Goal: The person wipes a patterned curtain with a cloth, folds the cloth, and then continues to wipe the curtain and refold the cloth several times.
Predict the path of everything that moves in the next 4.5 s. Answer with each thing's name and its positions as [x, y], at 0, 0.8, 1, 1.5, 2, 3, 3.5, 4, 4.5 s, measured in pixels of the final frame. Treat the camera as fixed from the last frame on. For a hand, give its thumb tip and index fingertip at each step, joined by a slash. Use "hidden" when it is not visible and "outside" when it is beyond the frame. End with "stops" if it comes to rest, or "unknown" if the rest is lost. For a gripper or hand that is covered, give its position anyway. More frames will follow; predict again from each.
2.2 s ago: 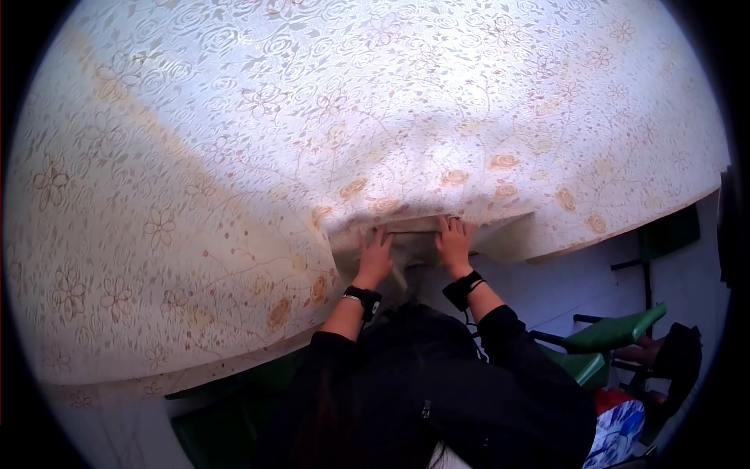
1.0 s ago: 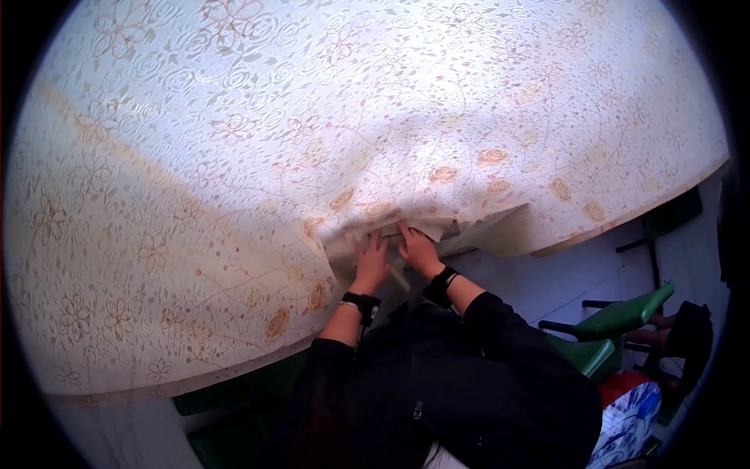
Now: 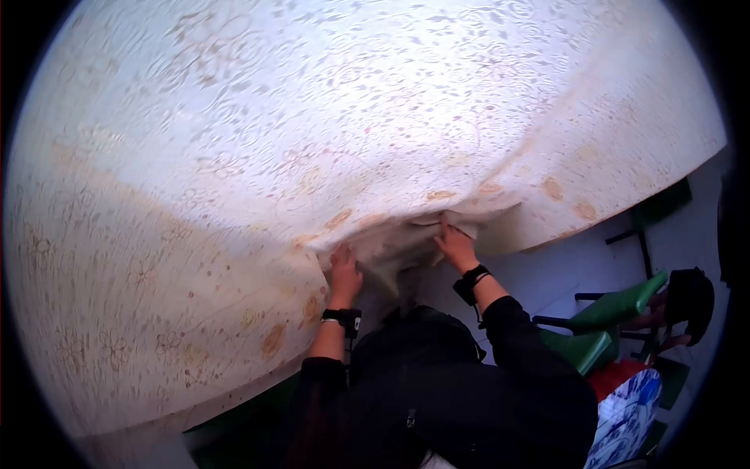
grey-beige wiping cloth: [393, 240] [375, 243] [382, 241] [385, 239] [371, 243] [450, 220] [413, 226] [433, 223] [455, 218]
left hand: [357, 272]/[354, 248] [355, 272]/[357, 246] [355, 272]/[356, 246] [358, 273]/[358, 249] [360, 272]/[356, 250] [370, 263]/[356, 246] [372, 263]/[355, 248] [375, 263]/[357, 247] [431, 239]/[425, 224]
right hand: [435, 241]/[440, 218] [370, 271]/[368, 246] [407, 250]/[410, 228] [425, 241]/[428, 222] [376, 262]/[374, 243] [516, 204]/[516, 186] [451, 251]/[440, 232] [486, 223]/[480, 210] [487, 227]/[485, 205]

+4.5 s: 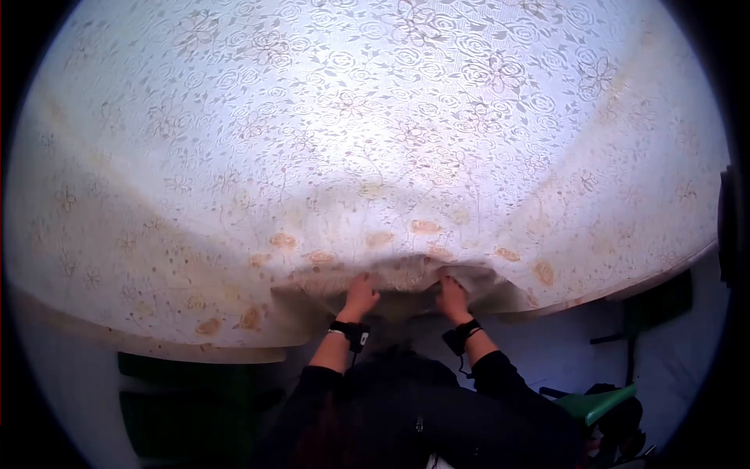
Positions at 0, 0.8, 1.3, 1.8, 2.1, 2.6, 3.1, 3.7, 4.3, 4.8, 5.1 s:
grey-beige wiping cloth: [405, 279] [406, 280] [388, 275] [405, 275] [395, 275] [386, 274] [381, 288] [374, 272] [400, 266] [414, 265] [388, 265]
left hand: [375, 292]/[375, 277] [370, 297]/[370, 275] [368, 290]/[364, 267] [389, 298]/[382, 278] [390, 297]/[382, 278] [384, 292]/[378, 277] [352, 281]/[347, 278] [347, 276]/[338, 280] [390, 294]/[397, 269] [403, 289]/[412, 272] [374, 287]/[383, 274]
right hand: [437, 297]/[441, 275] [442, 294]/[445, 272] [396, 289]/[401, 280] [429, 289]/[433, 267] [401, 291]/[404, 270] [396, 286]/[403, 259] [420, 276]/[422, 275] [396, 279]/[402, 253] [402, 283]/[405, 265] [419, 278]/[427, 260] [396, 283]/[399, 267]

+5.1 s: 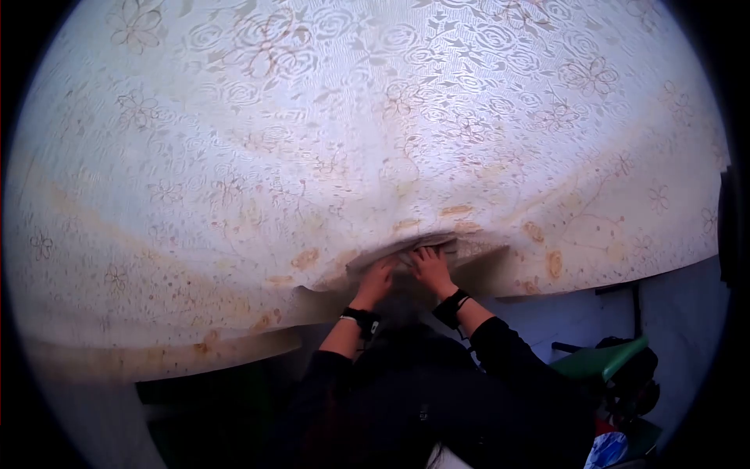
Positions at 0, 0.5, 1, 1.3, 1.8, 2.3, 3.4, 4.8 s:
grey-beige wiping cloth: [402, 252] [393, 259] [415, 263] [415, 263] [419, 269] [405, 272] [386, 262] [383, 271]
left hand: [391, 275]/[398, 262] [376, 279]/[376, 259] [382, 276]/[379, 261] [385, 277]/[380, 260] [386, 277]/[380, 261] [384, 276]/[378, 260] [363, 288]/[356, 269] [350, 287]/[331, 265]
right hand: [412, 268]/[412, 252] [408, 277]/[407, 264] [449, 264]/[457, 258] [464, 253]/[457, 261] [470, 254]/[465, 263] [438, 268]/[444, 263] [375, 292]/[366, 272] [374, 297]/[368, 278]

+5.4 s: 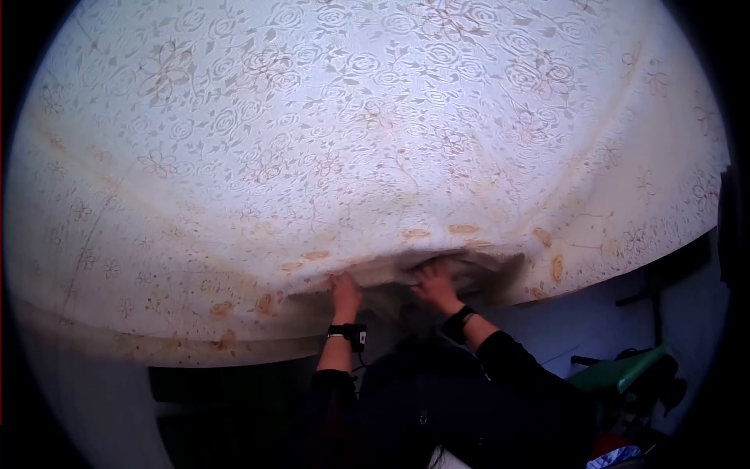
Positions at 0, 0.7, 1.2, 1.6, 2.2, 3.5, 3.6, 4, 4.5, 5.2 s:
grey-beige wiping cloth: [387, 274] [396, 269] [370, 273] [394, 268] [370, 273] [375, 128] [363, 93] outside outside [376, 120]
left hand: [359, 290]/[346, 274] [357, 293]/[348, 270] [349, 291]/[338, 272] [348, 289]/[338, 272] [355, 288]/[344, 270] [284, 201]/[244, 175] [305, 181]/[237, 154] [292, 43]/outside [316, 12]/outside [354, 149]/[343, 120]
right hand: [414, 290]/[416, 271] [442, 278]/[446, 262] [368, 298]/[361, 282] [447, 276]/[448, 260] [375, 291]/[363, 272] [432, 165]/[475, 122] [419, 137]/[467, 85] [384, 1]/outside outside [403, 138]/[405, 109]

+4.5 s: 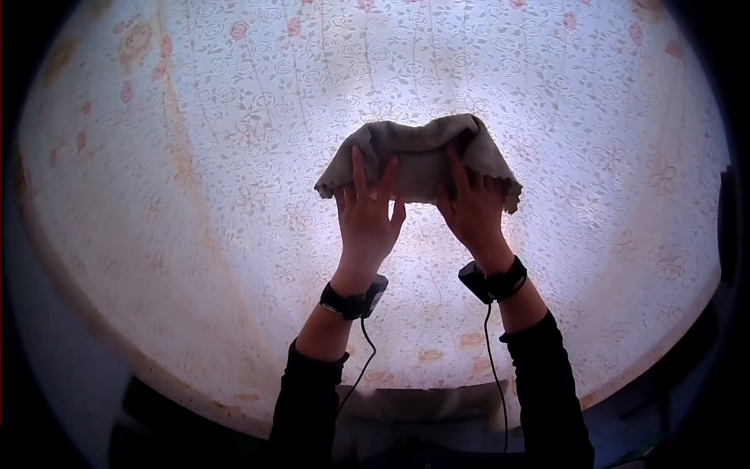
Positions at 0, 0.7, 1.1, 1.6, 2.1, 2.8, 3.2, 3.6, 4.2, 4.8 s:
grey-beige wiping cloth: [418, 161] [418, 275] [410, 121] [402, 240] [372, 120] [486, 227] [440, 214] [406, 99] [410, 250] [405, 241]
left hand: [396, 196]/[396, 160] [396, 294]/[393, 270] [375, 152]/[369, 114] [378, 271]/[366, 239] [344, 154]/[328, 118] [465, 261]/[469, 228] [412, 239]/[408, 207] [378, 144]/[368, 104] [367, 276]/[368, 252] [345, 235]/[324, 221]
right hand: [438, 186]/[449, 150] [435, 291]/[441, 270] [439, 154]/[444, 112] [428, 267]/[434, 248] [401, 163]/[401, 112] [478, 270]/[503, 242] [457, 250]/[478, 215] [422, 135]/[448, 91] [432, 275]/[444, 244] [437, 245]/[440, 216]

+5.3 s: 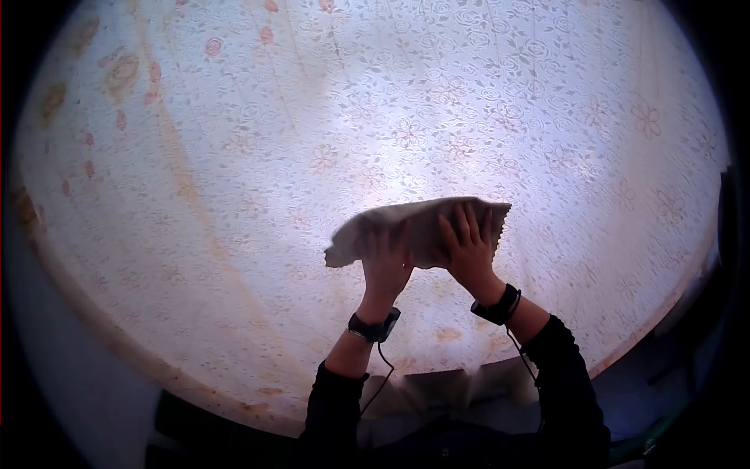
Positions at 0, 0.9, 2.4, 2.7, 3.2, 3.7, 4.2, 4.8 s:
grey-beige wiping cloth: [418, 232] [418, 233] [414, 190] [422, 254] [429, 154] [445, 206] [458, 279] [458, 240]
left hand: [409, 250]/[401, 224] [389, 235]/[368, 210] [400, 236]/[370, 194] [397, 280]/[386, 249] [405, 202]/[379, 160] [411, 241]/[401, 208] [436, 302]/[431, 276] [423, 276]/[415, 249]
right hand: [435, 249]/[439, 217] [473, 232]/[480, 212] [441, 214]/[450, 165] [453, 270]/[454, 240] [454, 182]/[466, 132] [481, 225]/[487, 184] [480, 294]/[493, 261] [489, 254]/[494, 217]

